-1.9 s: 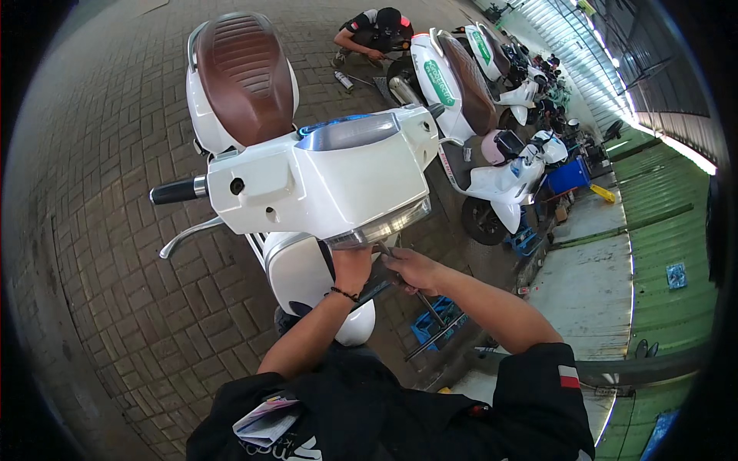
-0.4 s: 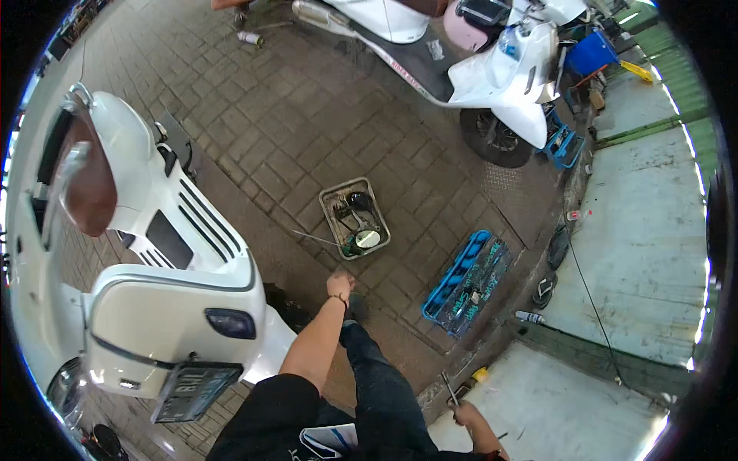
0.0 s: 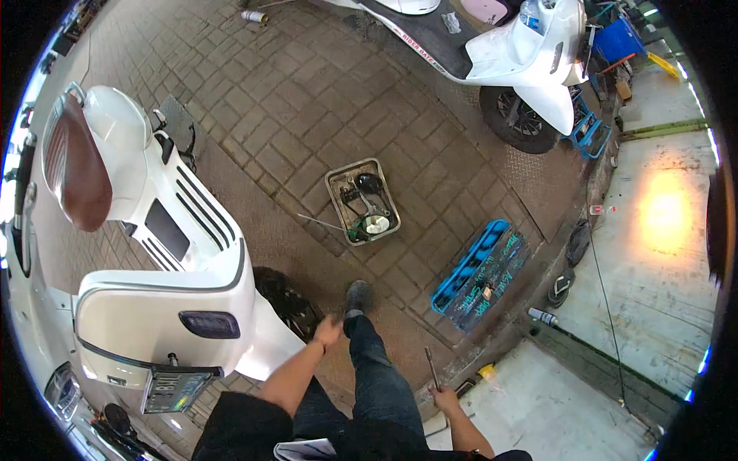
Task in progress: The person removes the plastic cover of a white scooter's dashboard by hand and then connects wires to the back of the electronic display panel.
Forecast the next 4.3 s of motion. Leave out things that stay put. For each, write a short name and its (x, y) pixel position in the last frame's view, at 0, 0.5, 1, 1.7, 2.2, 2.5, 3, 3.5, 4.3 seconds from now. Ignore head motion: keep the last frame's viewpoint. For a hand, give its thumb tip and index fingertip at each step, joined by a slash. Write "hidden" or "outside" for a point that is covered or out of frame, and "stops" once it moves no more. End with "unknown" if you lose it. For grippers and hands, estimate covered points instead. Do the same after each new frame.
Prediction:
white headlight cover: (40, 334) (40, 334) (40, 334) (47, 337) (46, 352) hidden (127, 452) (145, 431) (191, 429)
metal T-handle wrench: (437, 384) (399, 300) (418, 321) hidden hidden hidden hidden hidden hidden
left hand: (343, 321)/(335, 315) (318, 379)/(312, 373) (210, 419)/(212, 415) (64, 375)/(62, 341) (59, 383)/(54, 352) unknown
right hand: (429, 390)/(434, 396) (401, 320)/(398, 310) (384, 333)/(389, 317) (49, 302)/(63, 265) (45, 318)/(58, 280) unknown

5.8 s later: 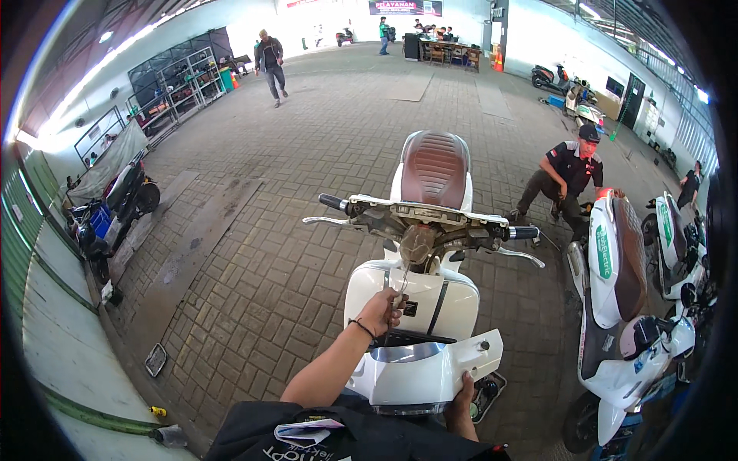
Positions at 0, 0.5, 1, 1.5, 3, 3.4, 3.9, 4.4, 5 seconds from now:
white headlight cover: (417, 373) (422, 377) (423, 383) (414, 382) outside outside outside outside hidden
left hand: (396, 292)/(406, 298) (394, 300)/(401, 306) (393, 292)/(405, 294) (393, 310)/(396, 316) (346, 426)/(347, 416) (328, 431)/(324, 421) (340, 457)/(340, 449) outside (234, 445)/(231, 439)
right hand: (467, 374)/(457, 363) (471, 377)/(460, 366) (470, 384)/(459, 373) (464, 390)/(457, 376) outside outside outside outside outside

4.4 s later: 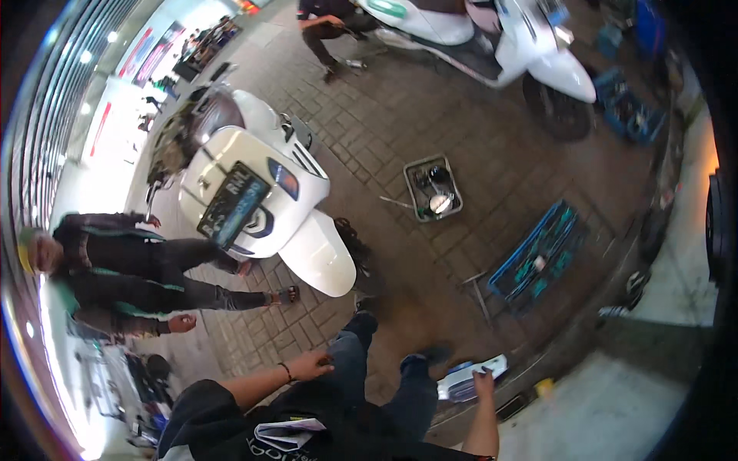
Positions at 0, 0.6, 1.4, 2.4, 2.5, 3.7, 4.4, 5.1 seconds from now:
wire bundle with coloured connectors: hidden (189, 145) (189, 145) (182, 148) (175, 152) (188, 156) (183, 160) (183, 161)
left hand: (332, 368)/(331, 360) (284, 420)/(284, 419) (290, 355)/(295, 356) (196, 150)/(178, 159) (188, 156)/(176, 160) (185, 159)/(191, 153) (186, 171)/(193, 165) (181, 173)/(190, 163)
right hand: (472, 372)/(484, 367) (490, 326)/(503, 315) (484, 281)/(494, 276) (468, 178)/(473, 176) (471, 223)/(476, 218) (312, 112)/(315, 107) (182, 154)/(193, 146) (184, 152)/(194, 144)

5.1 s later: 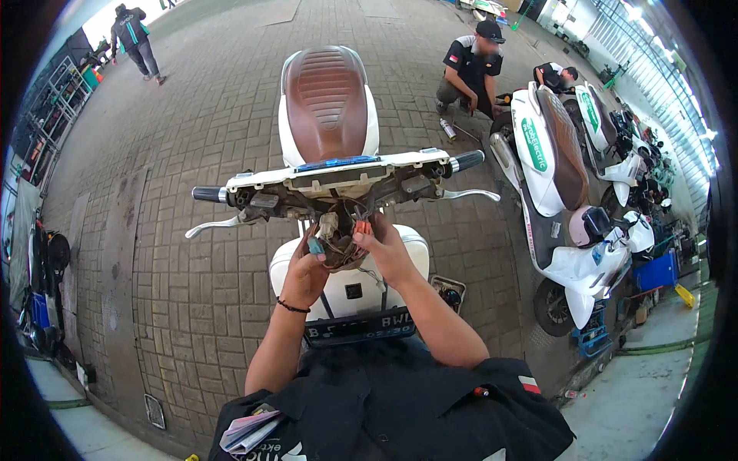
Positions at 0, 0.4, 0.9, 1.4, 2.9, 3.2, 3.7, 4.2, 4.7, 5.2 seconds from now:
wire bundle with coloured connectors: (340, 243) (350, 242) (347, 249) (340, 253) (345, 233) (350, 233) (327, 240) (339, 237) (368, 236) (356, 242)
left hand: (324, 258)/(323, 223) (333, 245)/(329, 215) (316, 258)/(322, 224) (303, 253)/(311, 235) (329, 247)/(320, 228) (327, 260)/(324, 231) (291, 247)/(305, 229) (352, 276)/(334, 244) (377, 282)/(369, 256) (344, 286)/(347, 269)
right hand: (354, 237)/(356, 212) (365, 235)/(363, 210) (363, 238)/(362, 213) (363, 239)/(367, 212) (357, 267)/(362, 236) (358, 265)/(364, 236) (354, 283)/(354, 247) (326, 341)/(310, 309) (378, 309)/(371, 294) (398, 242)/(397, 228)

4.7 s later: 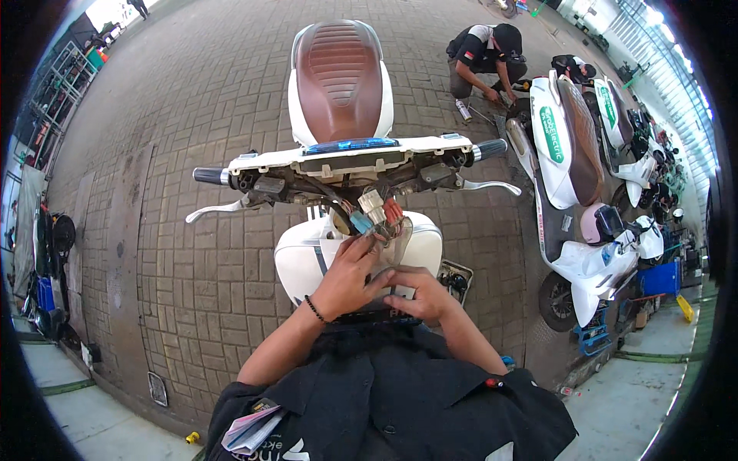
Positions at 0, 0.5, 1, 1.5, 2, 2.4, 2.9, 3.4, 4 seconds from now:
wire bundle with coloured connectors: (379, 221) (366, 226) (356, 219) (356, 216) (354, 214) (361, 212) (357, 215) stops
left hand: (387, 274)/(380, 246) (352, 276)/(356, 258) (341, 243)/(329, 232) (344, 219)/(343, 190) (335, 221)/(352, 203) (353, 223)/(352, 211) (342, 229)/(344, 211) stops
right hand: (387, 302)/(380, 286) (413, 234)/(413, 218) (379, 223)/(380, 202) (371, 219)/(367, 209) (372, 220)/(372, 193) (363, 220)/(367, 193) (370, 229)/(391, 201) (369, 230)/(366, 218) (373, 232)/(372, 223)

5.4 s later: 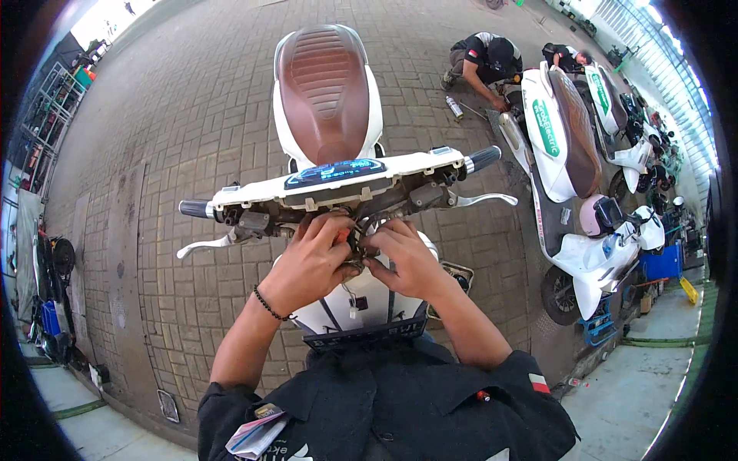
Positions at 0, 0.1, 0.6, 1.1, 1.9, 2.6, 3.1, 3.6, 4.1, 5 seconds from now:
wire bundle with coloured connectors: (352, 244) (354, 244) (352, 244) (353, 253) (355, 260) (355, 261) (352, 241) (346, 240) stops
left hand: (351, 271)/(342, 253) (354, 272)/(344, 254) (348, 269)/(338, 260) (347, 281)/(339, 274) (348, 288)/(341, 276) (348, 290)/(342, 278) (344, 271)/(350, 258) (349, 271)/(346, 258) (350, 265)/(344, 254) (351, 264)/(342, 258)
right hand: (369, 263)/(372, 252) (370, 266)/(368, 253) (479, 204)/(471, 147) (464, 191)/(465, 160) (464, 190)/(465, 158) (462, 193)/(465, 158) (455, 247)/(466, 200) (368, 261)/(365, 251) (364, 250)/(365, 241) (368, 259)/(369, 250)

